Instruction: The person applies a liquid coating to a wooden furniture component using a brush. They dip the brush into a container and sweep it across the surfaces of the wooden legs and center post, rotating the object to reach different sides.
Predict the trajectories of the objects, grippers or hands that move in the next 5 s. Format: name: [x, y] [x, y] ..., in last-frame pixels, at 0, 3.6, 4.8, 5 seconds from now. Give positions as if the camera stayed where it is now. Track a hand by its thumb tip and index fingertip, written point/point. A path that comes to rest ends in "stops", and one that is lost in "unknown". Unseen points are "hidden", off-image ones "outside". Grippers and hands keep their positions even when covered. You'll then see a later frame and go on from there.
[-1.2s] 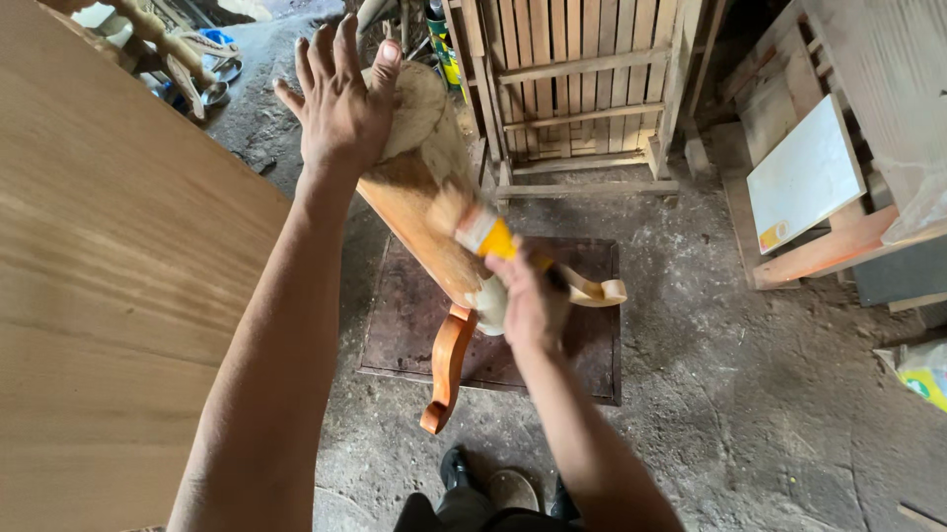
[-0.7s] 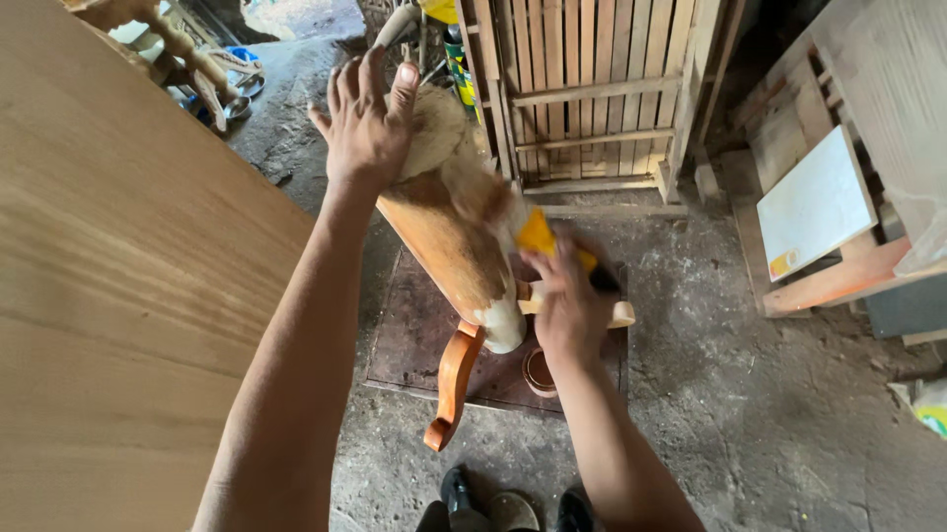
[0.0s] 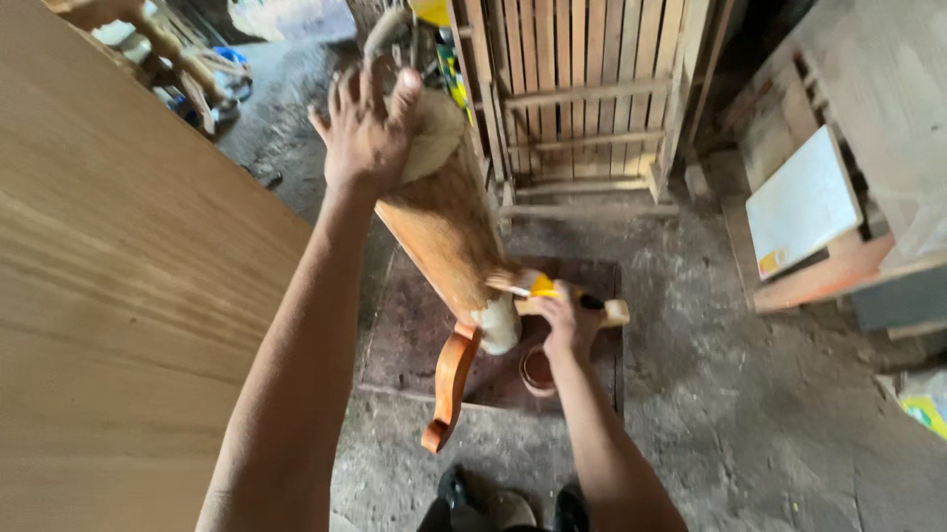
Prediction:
yellow-handled paintbrush: [540, 287] [546, 280] [600, 306] [581, 297]
wooden pedestal post with curved legs: [447, 236] [464, 259] [431, 236] [431, 233]
left hand: [415, 82]/[367, 48] [518, 182]/[457, 137] [467, 187]/[398, 126] [479, 181]/[401, 122]
right hand: [554, 278]/[548, 278] [563, 280]/[563, 279] [605, 298]/[606, 300] [593, 292]/[592, 292]

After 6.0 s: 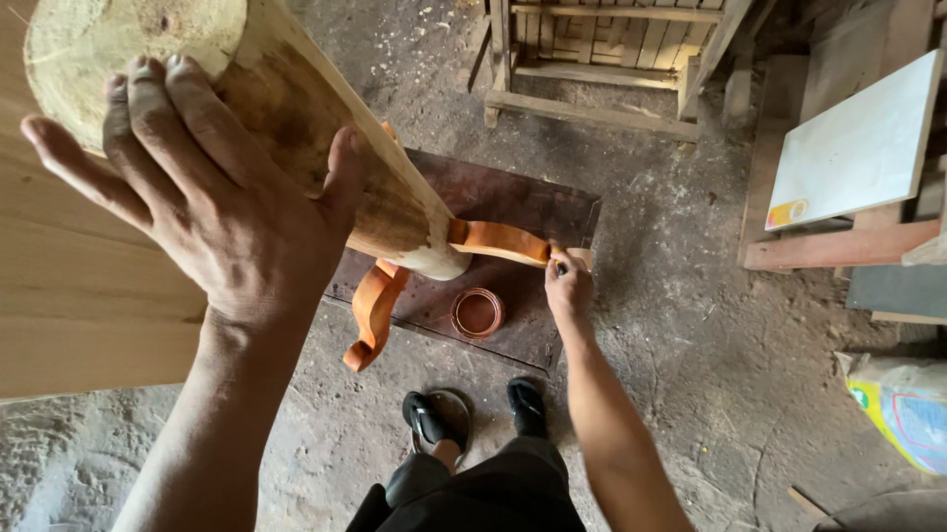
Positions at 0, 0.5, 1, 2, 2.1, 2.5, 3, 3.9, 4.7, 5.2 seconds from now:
yellow-handled paintbrush: [556, 262] [563, 269] [607, 279] [571, 409] [542, 410] [503, 441] [564, 310] [622, 273] [672, 295] [643, 294]
open can of reddish-brown varnish: [476, 313] [476, 313] [476, 313] [476, 313] [476, 313] [476, 313] [476, 313] [459, 263] [594, 302] [582, 274]
wooden pedestal post with curved legs: [370, 180] [360, 190] [358, 188] [371, 156] stops
left hand: [322, 162]/[179, 86] [308, 158]/[164, 79] [293, 164]/[162, 84] [454, 442]/[444, 432] [474, 449]/[466, 428] [525, 474]/[514, 434] [500, 365]/[449, 335] [477, 269]/[435, 235] [604, 340]/[597, 296] [598, 304]/[582, 264]
right hand: [562, 255]/[564, 256] [563, 265]/[563, 264] [613, 272]/[614, 272] [591, 420]/[590, 412] [554, 427]/[554, 418] [508, 439]/[506, 438] [569, 327]/[572, 321] [632, 275]/[633, 272] [678, 291]/[679, 287] [643, 289]/[647, 285]

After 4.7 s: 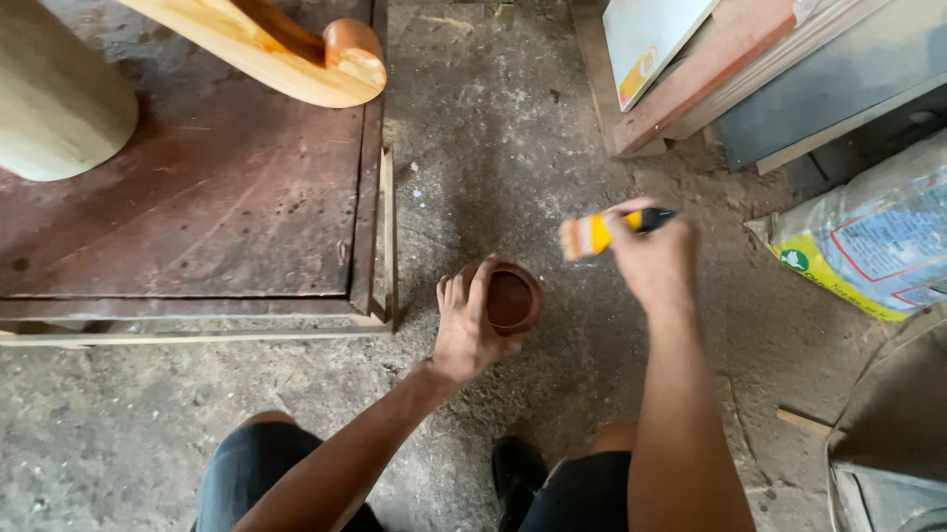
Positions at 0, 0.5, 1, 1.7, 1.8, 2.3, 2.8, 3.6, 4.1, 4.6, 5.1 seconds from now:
yellow-handled paintbrush: [607, 229] [562, 242] [562, 241] [539, 268] [540, 268] [654, 318] [103, 182] [137, 303] [146, 286] [150, 309] [189, 309]
open can of reddish-brown varnish: [506, 299] [494, 279] [549, 370] stops
wooden pedestal post with curved legs: [52, 89] [52, 89] [52, 89] [52, 89] [52, 89] [52, 89] [167, 44] [167, 21] [181, 35] [180, 34] [181, 46]
left hand: [522, 335]/[491, 256] [512, 301]/[476, 243] [507, 309]/[476, 278] [441, 375]/[441, 346] [395, 379]/[389, 350] [65, 325]/outside outside outside outside outside outside
right hand: [614, 219]/[615, 215] [561, 234]/[566, 228] [564, 232]/[567, 224] [532, 267]/[536, 263] [537, 266]/[540, 263] [655, 272]/[638, 261] [150, 232]/[119, 225] [171, 330]/[148, 324] [157, 303]/[141, 296] [156, 315]/[143, 310] [207, 322]/[175, 321]

